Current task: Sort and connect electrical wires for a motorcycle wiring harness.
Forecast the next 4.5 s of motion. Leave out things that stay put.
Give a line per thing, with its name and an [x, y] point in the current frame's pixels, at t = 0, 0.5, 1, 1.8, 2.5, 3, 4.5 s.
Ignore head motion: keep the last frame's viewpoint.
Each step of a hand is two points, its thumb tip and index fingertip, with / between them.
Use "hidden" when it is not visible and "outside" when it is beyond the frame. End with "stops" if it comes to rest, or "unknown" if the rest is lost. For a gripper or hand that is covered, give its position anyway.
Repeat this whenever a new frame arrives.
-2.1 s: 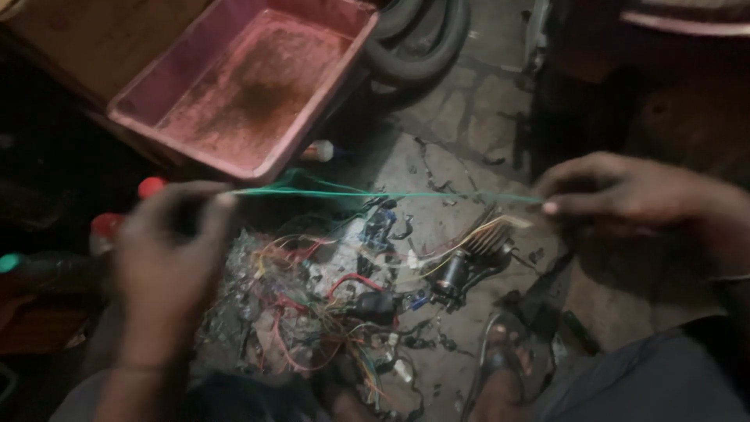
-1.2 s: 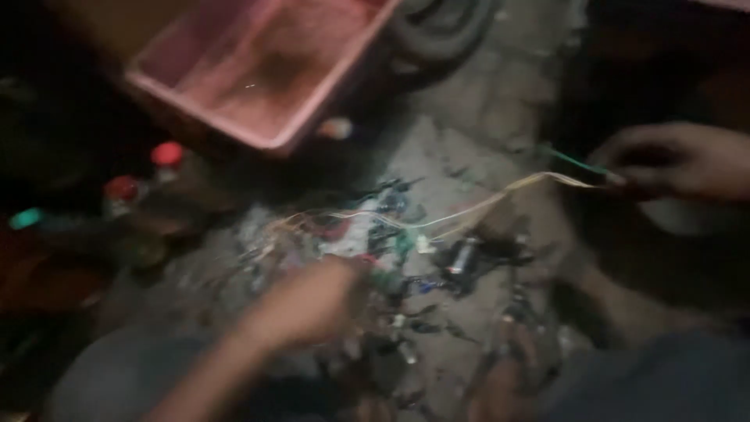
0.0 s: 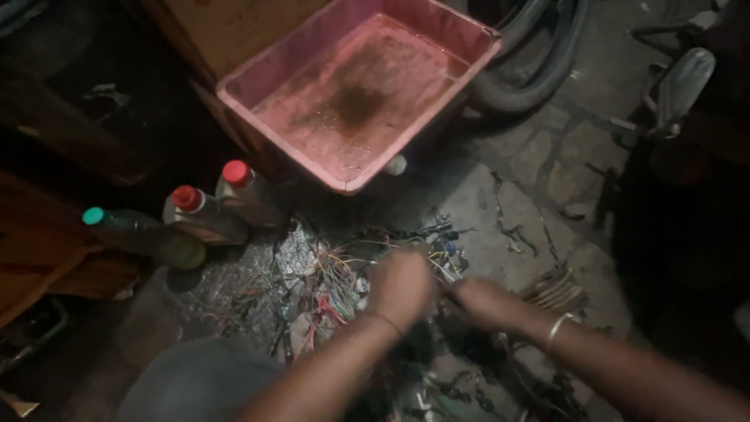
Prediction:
tangled multicolored wiring harness: [352, 293] [352, 286] [345, 300] [369, 299] [368, 302] [360, 304] [364, 293]
blue tape piece: hidden hidden hidden [523, 335] [515, 325] hidden [488, 329]
left hand: [424, 276]/[423, 265] [403, 301]/[401, 295] [429, 269]/[427, 259] [509, 346]/[510, 343] [496, 336]/[492, 327] [503, 340]/[495, 333] [473, 357]/[477, 338]
right hand: [446, 311]/[445, 302] [432, 278]/[438, 258] [444, 260]/[447, 250] [553, 357]/[549, 321] [539, 352]/[534, 318] [535, 353]/[527, 318] [505, 376]/[501, 352]

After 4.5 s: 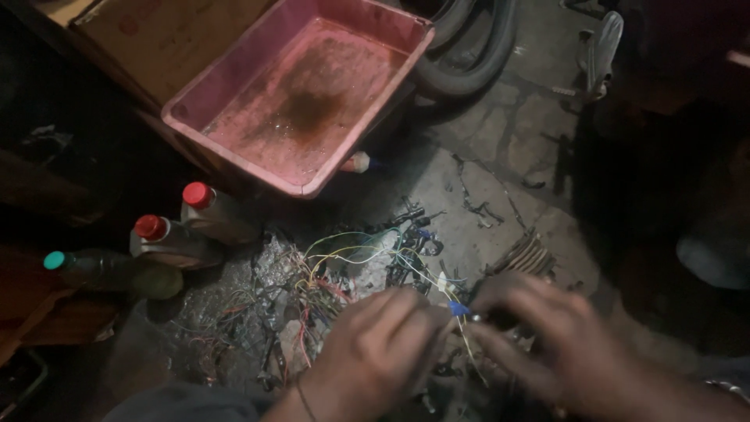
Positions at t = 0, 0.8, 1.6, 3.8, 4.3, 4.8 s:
tangled multicolored wiring harness: [328, 293] [329, 304] [328, 308] [368, 330] [370, 299] [367, 326]
blue tape piece: [457, 308] [462, 310] hidden hidden [507, 367] [496, 294]
left hand: [439, 337]/[440, 318] [456, 332]/[441, 326] [441, 370]/[456, 342] unknown
right hand: [475, 351]/[470, 329] [477, 333]/[472, 317] [513, 316]/[498, 286] [549, 215]/[556, 219] [508, 362]/[452, 328] [494, 336]/[467, 306]

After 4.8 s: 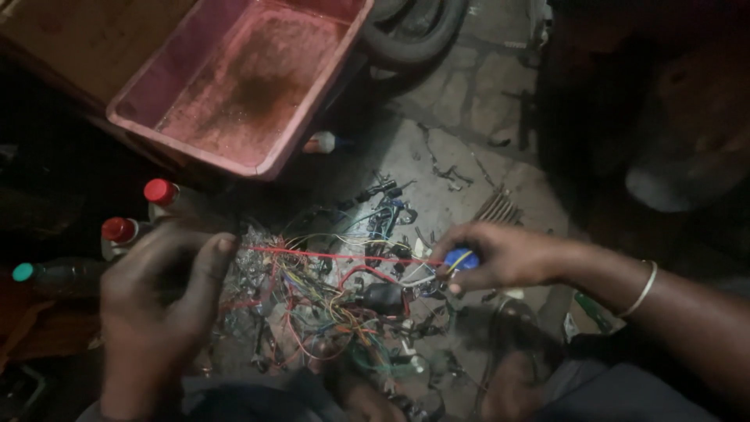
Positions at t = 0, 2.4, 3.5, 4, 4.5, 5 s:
tangled multicolored wiring harness: [334, 305] [330, 304] [347, 263] [401, 252] [398, 274] [436, 251]
yellow and white wire pair: hidden [492, 178] [539, 305] stops
blue tape piece: [461, 259] [440, 216] hidden hidden hidden hidden
left hand: [225, 242]/[223, 250] [499, 418]/[515, 402] [307, 257]/[313, 254] [393, 233]/[389, 223] [412, 304]/[366, 280] [442, 261]/[452, 239]
right hand: [451, 297]/[428, 273] [524, 210]/[528, 206] [382, 229]/[374, 226] [423, 208]/[408, 192] [519, 198]/[507, 191] [502, 213]/[477, 205]

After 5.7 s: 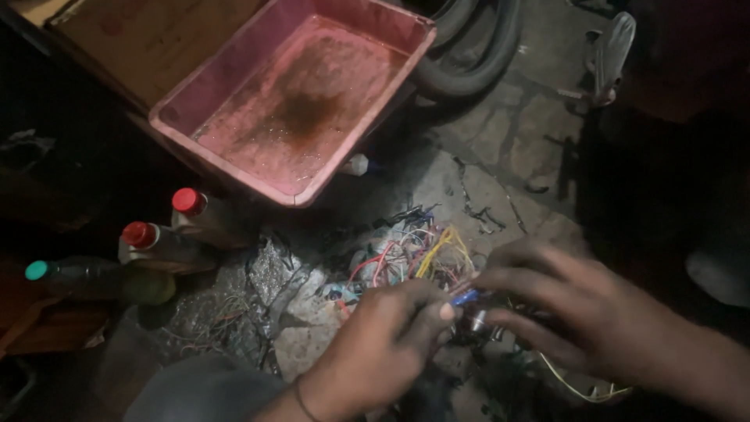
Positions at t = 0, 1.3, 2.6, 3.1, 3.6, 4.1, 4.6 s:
tangled multicolored wiring harness: [422, 270] [411, 271] [406, 323] [374, 326] [392, 336] [414, 331] [392, 337]
left hand: [451, 312]/[447, 325] [432, 320]/[441, 337] outside outside [392, 314]/[388, 280] [387, 293]/[375, 289] [384, 295]/[378, 293]
right hand: [498, 334]/[475, 290] [480, 330]/[437, 306] outside [465, 341]/[432, 315] [444, 317]/[427, 303] [493, 321]/[469, 305] [411, 312]/[411, 303]

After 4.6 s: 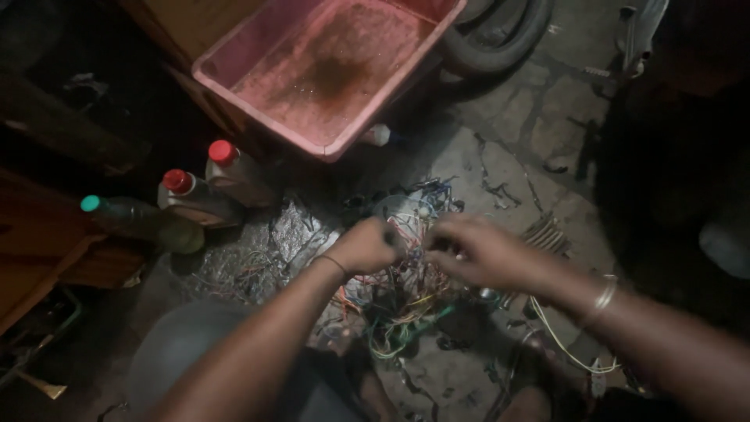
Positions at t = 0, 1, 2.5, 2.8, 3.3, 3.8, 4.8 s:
tangled multicolored wiring harness: [408, 281] [460, 330] [436, 313] [434, 309] [436, 317] [442, 329] [444, 322]
left hand: [402, 253]/[396, 252] [444, 303]/[453, 288] [413, 307]/[424, 277] [422, 295]/[419, 288] [425, 312]/[428, 279] [439, 288]/[435, 269] [425, 287]/[425, 271]
right hand: [428, 263]/[428, 256] [467, 309]/[460, 306] [458, 314]/[453, 310] [455, 316]/[459, 303] [453, 302]/[456, 306] [456, 284]/[460, 292] [454, 288]/[464, 297]

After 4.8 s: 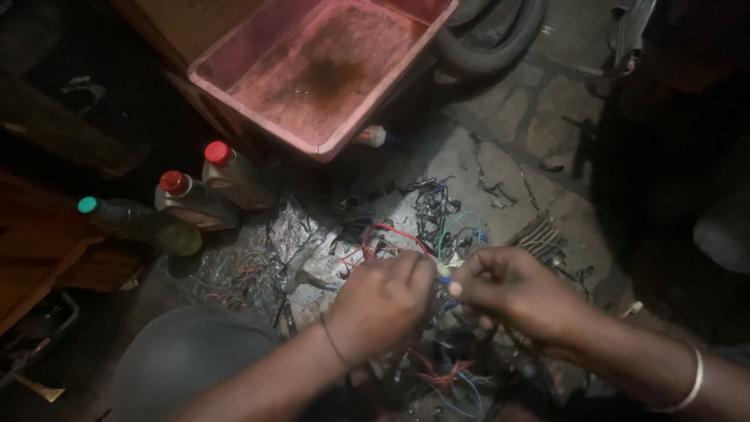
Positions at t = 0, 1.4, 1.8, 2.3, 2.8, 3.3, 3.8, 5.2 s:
tangled multicolored wiring harness: [439, 322] [443, 322] [449, 328] [426, 316] [447, 327] [430, 316] [435, 304] [459, 279]
blue tape piece: [445, 281] [450, 304] [460, 301] [427, 284] [444, 298] [394, 268] hidden hidden
left hand: [420, 288]/[419, 272] [457, 335]/[451, 291] [437, 322]/[443, 301] [409, 272]/[410, 284] [448, 324]/[434, 271] [405, 267]/[406, 270] [356, 232]/[324, 187] [412, 238]/[433, 268]
right hand: [449, 288]/[459, 297] [460, 304]/[454, 306] [467, 300]/[464, 314] [447, 307]/[450, 299] [459, 289]/[452, 290] [457, 324]/[439, 310] [488, 259]/[482, 270] [516, 333]/[489, 292]

